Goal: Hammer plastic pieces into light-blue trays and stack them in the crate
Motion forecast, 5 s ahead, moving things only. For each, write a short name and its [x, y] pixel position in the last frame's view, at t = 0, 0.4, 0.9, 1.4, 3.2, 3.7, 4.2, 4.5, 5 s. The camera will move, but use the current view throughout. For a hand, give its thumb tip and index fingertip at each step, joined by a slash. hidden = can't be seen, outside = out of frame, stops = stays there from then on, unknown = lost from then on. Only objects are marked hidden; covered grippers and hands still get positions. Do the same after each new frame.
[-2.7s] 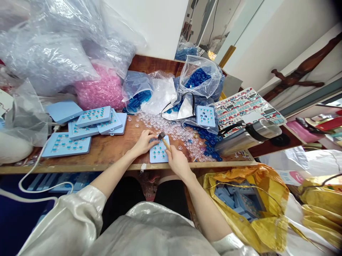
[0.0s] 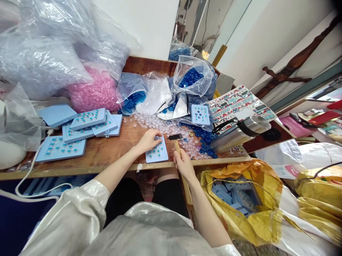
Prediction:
small hammer with wooden handle: hidden [176, 146] [177, 149] [182, 153] hidden hidden hidden [172, 151] [177, 153]
left hand: [161, 140]/[162, 138] [161, 142]/[160, 139] [159, 140]/[161, 137] [168, 140]/[169, 138] [138, 126]/[141, 124] [159, 145]/[160, 142] [161, 144]/[163, 141] [161, 144]/[164, 137] [160, 143]/[164, 137]

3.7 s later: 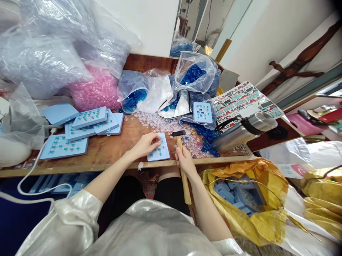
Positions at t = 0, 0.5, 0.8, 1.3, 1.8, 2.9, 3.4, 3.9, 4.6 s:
left hand: [160, 144]/[161, 141] [162, 142]/[164, 139] [163, 142]/[165, 136] [161, 142]/[165, 136] [164, 141]/[166, 134] [134, 124]/[137, 124] [150, 138]/[150, 134] [159, 145]/[159, 142] [134, 123]/[137, 123]

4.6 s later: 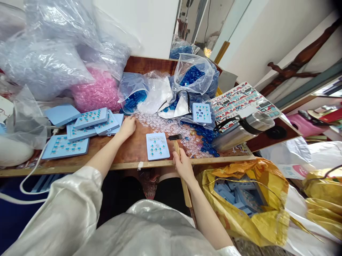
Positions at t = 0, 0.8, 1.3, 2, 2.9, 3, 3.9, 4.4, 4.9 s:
small hammer with wooden handle: [178, 153] [178, 153] [177, 154] [168, 158] [165, 159] [178, 153] [181, 155] [178, 157] [179, 154]
left hand: [135, 124]/[138, 124] [138, 139]/[138, 137] [152, 151]/[154, 142] [153, 152]/[154, 138] [151, 154]/[153, 137] [147, 145]/[150, 133] [154, 149]/[159, 144] [155, 151]/[158, 144] [144, 132]/[146, 126]
right hand: [175, 153]/[172, 150] [174, 153]/[172, 149] [174, 153]/[173, 150] [165, 161]/[162, 154] [163, 161]/[160, 157] [174, 154]/[171, 153] [177, 153]/[175, 150] [173, 157]/[171, 153] [177, 153]/[174, 149]

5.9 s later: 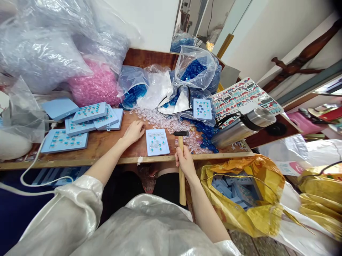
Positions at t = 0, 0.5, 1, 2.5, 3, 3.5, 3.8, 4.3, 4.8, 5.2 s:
small hammer with wooden handle: [181, 149] [179, 151] [176, 155] [179, 151] [178, 151] [168, 156] [167, 155] [179, 151] stops
oblong translucent blue plastic piece: hidden hidden hidden hidden hidden hidden hidden hidden [136, 120] [136, 135]
left hand: [143, 129]/[145, 127] [160, 147]/[164, 138] [160, 145]/[162, 136] [145, 125]/[145, 124] [143, 132]/[142, 130] [153, 150]/[152, 147] [154, 150]/[151, 148] [132, 109]/[136, 109] [139, 122]/[140, 120] [134, 136]/[135, 133]
right hand: [178, 148]/[175, 145] [176, 151]/[172, 147] [172, 157]/[170, 151] [175, 151]/[174, 148] [174, 151]/[174, 148] [167, 158]/[164, 152] [164, 159]/[162, 154] [176, 151]/[173, 148] stops

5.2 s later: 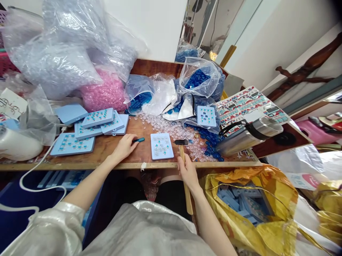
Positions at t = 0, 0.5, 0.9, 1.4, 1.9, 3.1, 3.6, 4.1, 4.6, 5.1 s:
small hammer with wooden handle: [183, 158] [180, 154] [178, 151] [178, 155] [182, 154] [180, 156] [180, 156] [184, 163] [187, 161] [200, 160]
oblong translucent blue plastic piece: [141, 140] [161, 141] stops
oblong translucent blue plastic piece: hidden hidden hidden hidden hidden [141, 135] [150, 139] [166, 152] stops
left hand: [139, 142]/[139, 139] [158, 143]/[159, 142] [157, 143]/[159, 141] [144, 124]/[147, 120] [137, 116]/[138, 112] [140, 136]/[139, 136] [147, 143]/[149, 140] [163, 155]/[165, 154] [167, 149]/[167, 148] [190, 125]/[188, 127]
right hand: [180, 158]/[177, 154] [176, 155]/[173, 150] [173, 151]/[171, 149] [175, 154]/[172, 151] [179, 153]/[175, 150] [177, 155]/[173, 152] [177, 154]/[174, 151] [179, 164]/[177, 159] [184, 161]/[181, 158] [198, 157]/[193, 153]

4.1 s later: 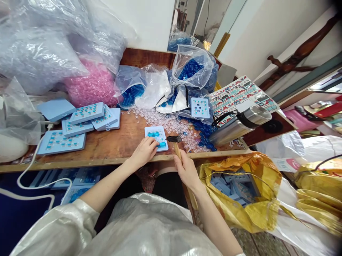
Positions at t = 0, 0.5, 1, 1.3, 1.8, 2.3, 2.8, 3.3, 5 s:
small hammer with wooden handle: [178, 154] [181, 152] [193, 151] [194, 150] [194, 150] [191, 150] [192, 150] [191, 150] [186, 146]
small translucent blue plastic piece: hidden hidden hidden hidden [175, 123] [158, 127] [140, 130] [138, 143] hidden
left hand: [157, 148]/[159, 147] [161, 142]/[161, 141] [184, 118]/[182, 120] [182, 118]/[181, 120] [173, 118]/[175, 118] [170, 138]/[171, 136] [143, 132]/[144, 131] [137, 144]/[137, 144] [167, 105]/[170, 106]
right hand: [174, 156]/[171, 151] [178, 153]/[175, 150] [192, 148]/[187, 145] [192, 148]/[187, 144] [192, 147]/[187, 144] [189, 147]/[186, 144] [190, 147]/[187, 144] [188, 147]/[186, 144] [183, 145]/[178, 144]

